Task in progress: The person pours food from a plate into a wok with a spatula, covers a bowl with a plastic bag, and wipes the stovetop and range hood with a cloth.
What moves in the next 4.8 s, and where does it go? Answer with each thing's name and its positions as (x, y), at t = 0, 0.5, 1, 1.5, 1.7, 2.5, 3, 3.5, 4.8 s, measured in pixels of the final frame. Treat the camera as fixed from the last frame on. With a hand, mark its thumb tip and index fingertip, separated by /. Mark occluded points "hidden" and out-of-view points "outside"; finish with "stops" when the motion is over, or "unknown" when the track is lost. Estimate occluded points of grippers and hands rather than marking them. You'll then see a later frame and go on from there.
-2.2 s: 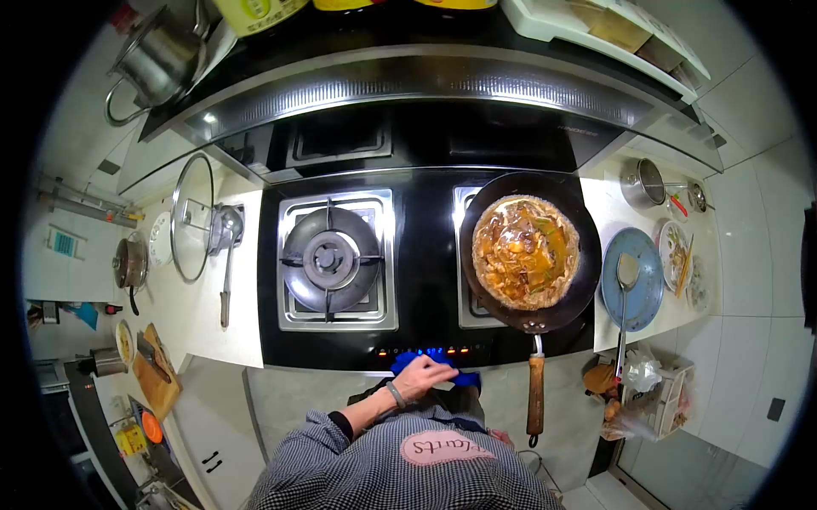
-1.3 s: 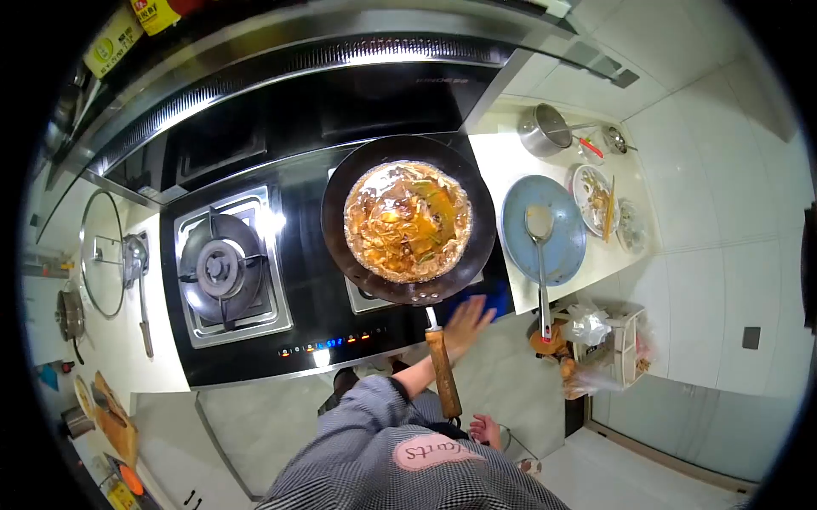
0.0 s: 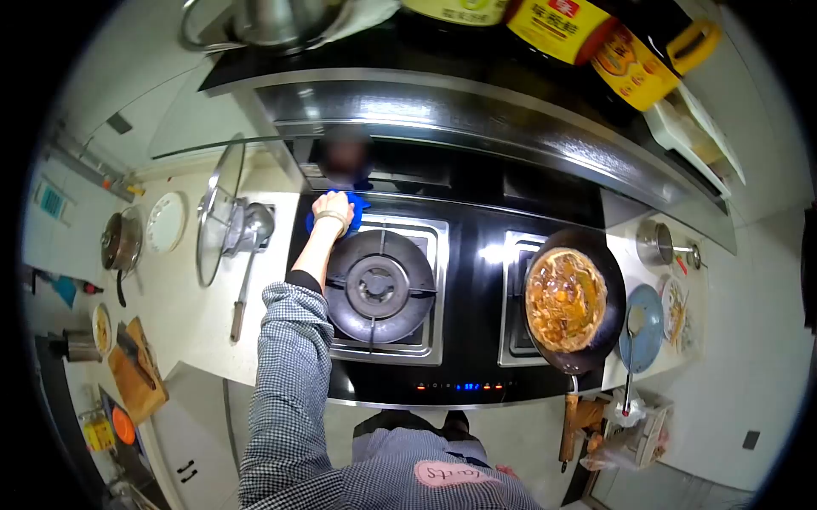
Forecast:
blue cleaning cloth: (342, 210) (477, 290) (501, 404) (684, 177) (733, 209) (729, 229) (721, 227) (687, 223) (615, 383)
left hand: (354, 206)/(342, 203) (495, 317)/(499, 292) (489, 402)/(494, 385) (528, 454)/(540, 434) (497, 458)/(499, 439) (488, 443)/(490, 427) (487, 443)/(491, 433) (496, 436)/(495, 426) (550, 464)/(597, 457)
right hand: (505, 464)/(492, 466) (516, 456)/(501, 457) (515, 428)/(526, 397) (675, 220)/(688, 192) (729, 220)/(725, 208) (740, 224)/(731, 216) (730, 234)/(734, 220) (697, 235)/(699, 214) (663, 356)/(647, 318)

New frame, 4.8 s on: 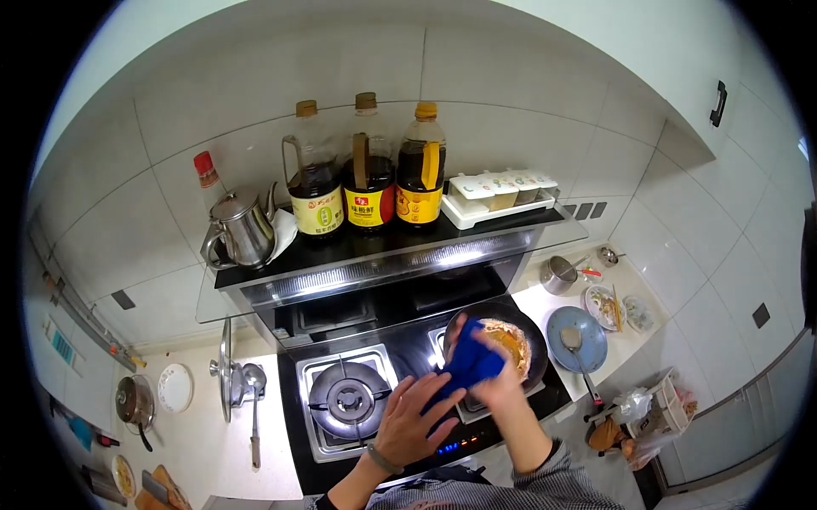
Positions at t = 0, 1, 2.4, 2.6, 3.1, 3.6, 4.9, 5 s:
blue cleaning cloth: (467, 362) (502, 231) (469, 237) (495, 228) (564, 220) (570, 232) (220, 365) (211, 390)
left hand: (446, 417)/(459, 395) (228, 294)/(207, 267) (270, 358)/(272, 345) (295, 370)/(297, 359) (292, 421)/(288, 409) (291, 436)/(284, 425) (207, 431)/(187, 411) (214, 406)/(184, 386)
right hand: (486, 333)/(464, 322) (513, 239)/(516, 225) (482, 240)/(489, 231) (505, 225)/(511, 218) (573, 214)/(572, 213) (582, 223)/(574, 214) (222, 349)/(211, 358) (224, 376)/(214, 385)

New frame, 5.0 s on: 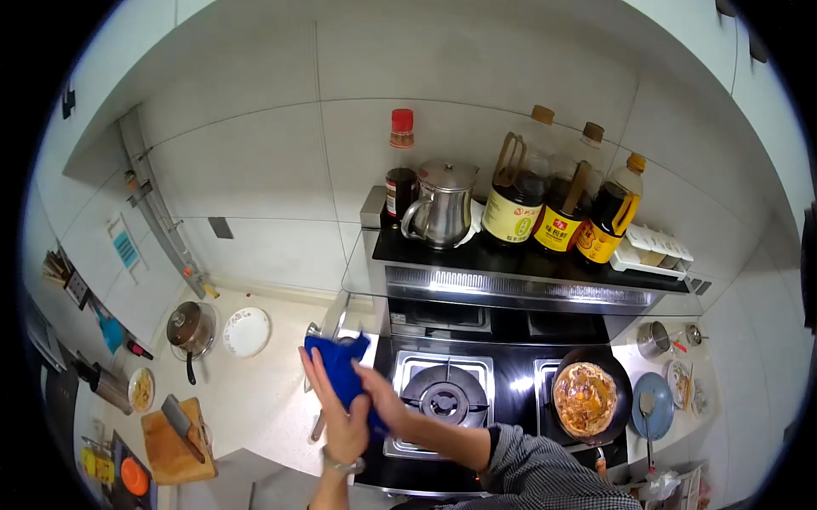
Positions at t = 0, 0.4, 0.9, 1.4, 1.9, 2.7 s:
blue cleaning cloth: (342, 370) (379, 259) (639, 299) (405, 327) (445, 348) (492, 383)
left hand: (349, 391)/(314, 359) (385, 269)/(368, 247) (639, 319)/(647, 298) (404, 340)/(416, 320) (462, 346)/(452, 357) (498, 390)/(493, 383)
right hand: (361, 356)/(338, 362) (452, 419)/(424, 404) (569, 427)/(549, 426) (564, 444)/(552, 441) (559, 450)/(547, 447) (577, 438)/(565, 435)

